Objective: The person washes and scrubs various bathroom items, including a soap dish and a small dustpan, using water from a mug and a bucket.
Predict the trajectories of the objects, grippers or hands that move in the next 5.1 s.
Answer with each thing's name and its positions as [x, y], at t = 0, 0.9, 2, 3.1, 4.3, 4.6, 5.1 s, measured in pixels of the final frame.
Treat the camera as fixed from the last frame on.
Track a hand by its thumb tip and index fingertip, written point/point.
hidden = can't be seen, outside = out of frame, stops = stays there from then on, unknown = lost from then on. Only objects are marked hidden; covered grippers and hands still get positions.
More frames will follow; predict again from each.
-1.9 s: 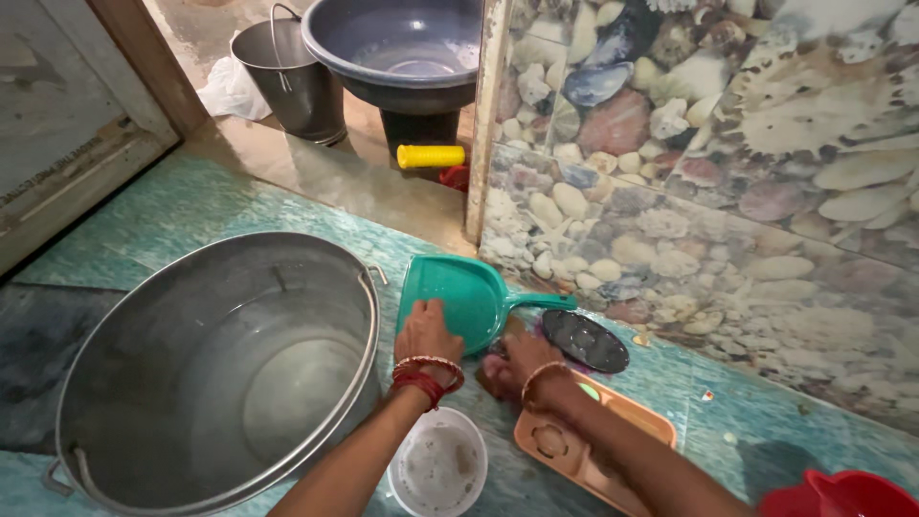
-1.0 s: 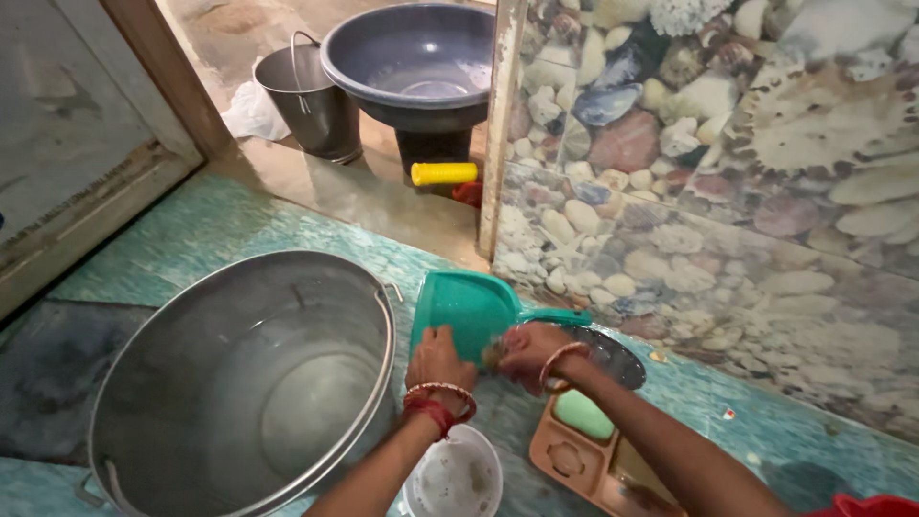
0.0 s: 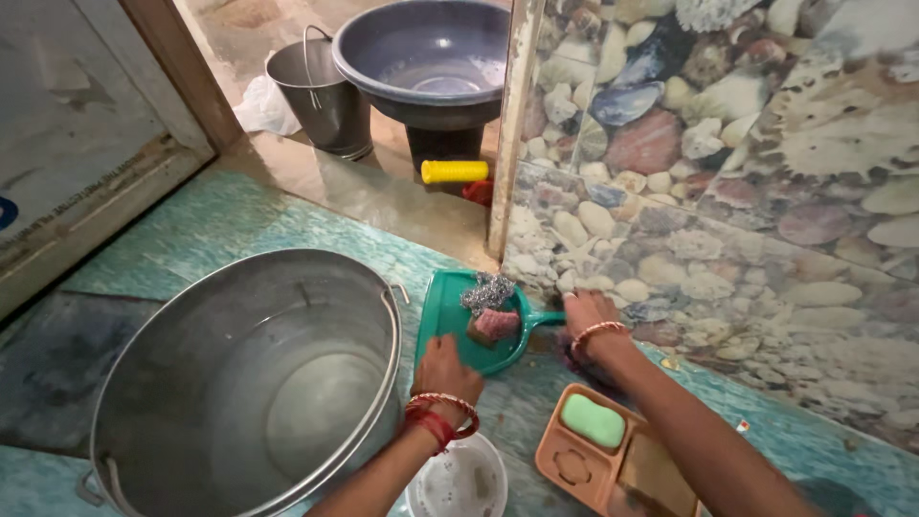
green plastic dustpan: [477, 325] [450, 244] [430, 231] stops
steel wool and pink scrub pad bunch: [491, 309] [458, 231] [447, 224] stops
large steel bucket: [250, 386] [250, 386] [258, 392] [296, 310] [201, 141] [218, 136] [244, 130]
left hand: [465, 367]/[457, 344] [421, 218]/[411, 197] [367, 284]/[349, 267] [292, 368]/[312, 339] [273, 166]/[248, 136] [281, 136]/[275, 124] [304, 158]/[284, 119]
right hand: [564, 330]/[567, 308] [475, 271]/[490, 266] [418, 387]/[362, 345] [387, 339]/[363, 315] [316, 151]/[299, 126] [346, 122]/[326, 104] [349, 187]/[318, 142]

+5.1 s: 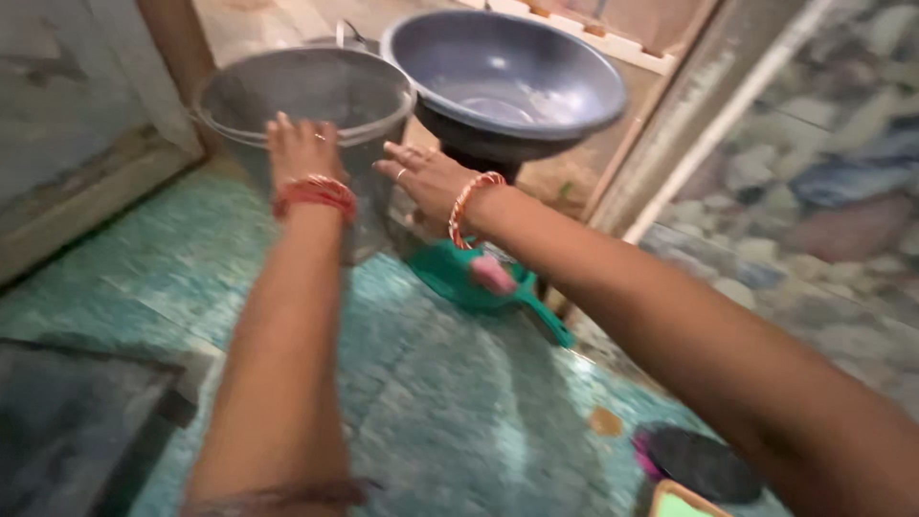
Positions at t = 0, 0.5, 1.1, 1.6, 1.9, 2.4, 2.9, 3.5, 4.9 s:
large steel bucket: [316, 144] [477, 211] [477, 211] [477, 211] [477, 211] [477, 211] [477, 211] hidden hidden
small white plastic bowl: outside outside outside outside outside [440, 511] [426, 499] hidden hidden
black scrub brush with pink bristles: [698, 462] [698, 462] [694, 466] [661, 432] [611, 429] [529, 498] outside hidden hidden
orange soap dish with soap bars: [689, 504] [689, 504] [689, 504] [689, 504] [689, 504] [689, 504] outside outside hidden
left hand: [343, 173]/[324, 123] [545, 394]/[524, 353] outside [443, 487]/[442, 466] [434, 471]/[433, 453] [415, 471]/[411, 454] [588, 491]/[583, 483] outside outside
right hand: [415, 220]/[383, 161] [705, 430]/[678, 392] [772, 511]/[744, 460] [722, 484]/[717, 426] [655, 478]/[668, 419] outside/[568, 475] outside outside unknown

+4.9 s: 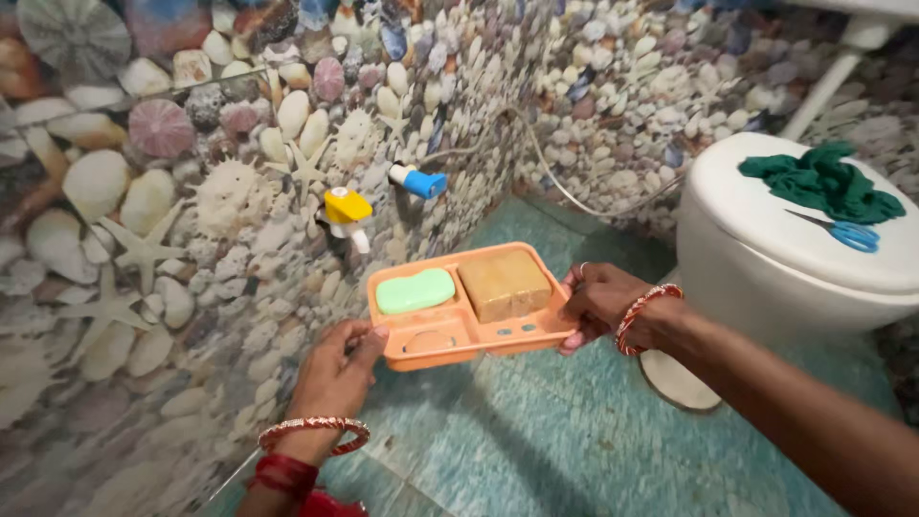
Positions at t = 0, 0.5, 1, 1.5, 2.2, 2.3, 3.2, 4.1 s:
orange soap dish with soap bars: [470, 304] [430, 230] [491, 148] outside outside outside outside hidden
left hand: [383, 333]/[374, 333] [310, 292]/[298, 259] [260, 245]/[262, 223] outside outside outside outside outside
right hand: [562, 312]/[561, 299] [551, 250]/[554, 239] [760, 149]/[748, 122] outside unknown

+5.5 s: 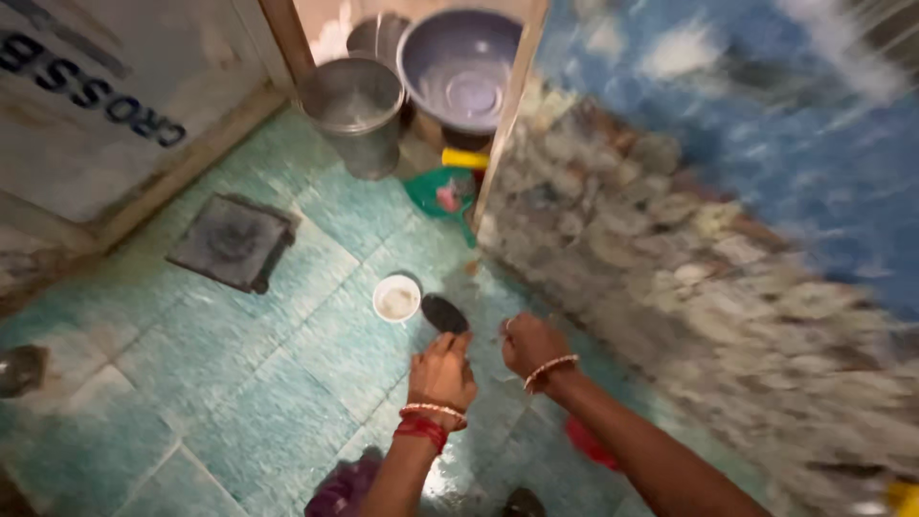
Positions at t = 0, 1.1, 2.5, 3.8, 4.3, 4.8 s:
small white plastic bowl: [396, 297] [396, 297] [396, 297] [396, 297] [330, 297] [325, 291]
black scrub brush with pink bristles: [444, 313] [417, 324] [486, 299] [485, 327] [482, 325] [463, 300]
left hand: [463, 363]/[467, 330] [415, 336]/[410, 316] [422, 318]/[428, 301] [400, 328]/[402, 297] [384, 333]/[391, 287] [378, 331]/[384, 287]
right hand: [511, 340]/[505, 336] [421, 346]/[416, 325] [483, 318]/[484, 288] [472, 346]/[478, 319] [469, 341]/[473, 313] [455, 316]/[457, 290]

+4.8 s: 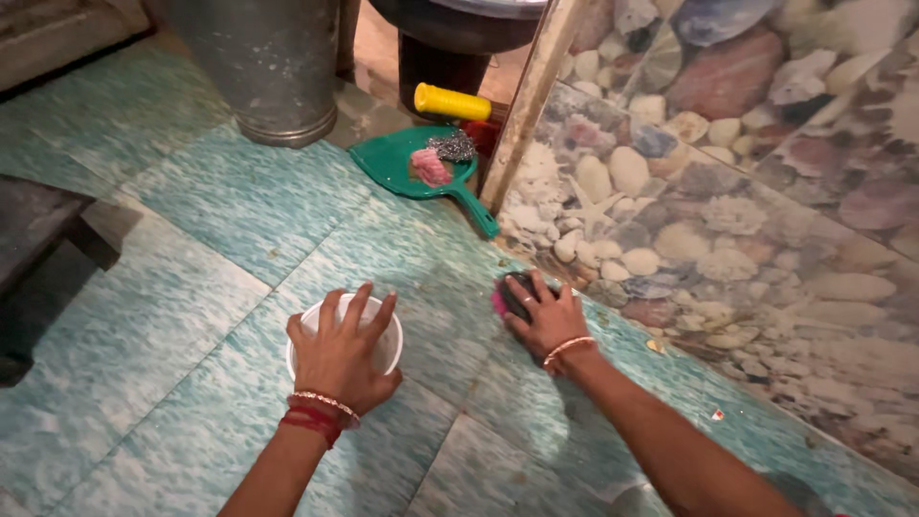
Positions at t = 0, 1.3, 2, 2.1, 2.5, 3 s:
black scrub brush with pink bristles: [518, 297] [482, 354] [465, 367] [494, 332] [515, 303] [491, 311]
left hand: [392, 376]/[394, 292] [399, 378]/[401, 293] [410, 375]/[415, 292] stops
right hand: [507, 326]/[507, 282] [480, 378]/[467, 338] [479, 389]/[456, 353] [488, 348]/[477, 318] [503, 329]/[493, 284] [487, 354]/[473, 304]

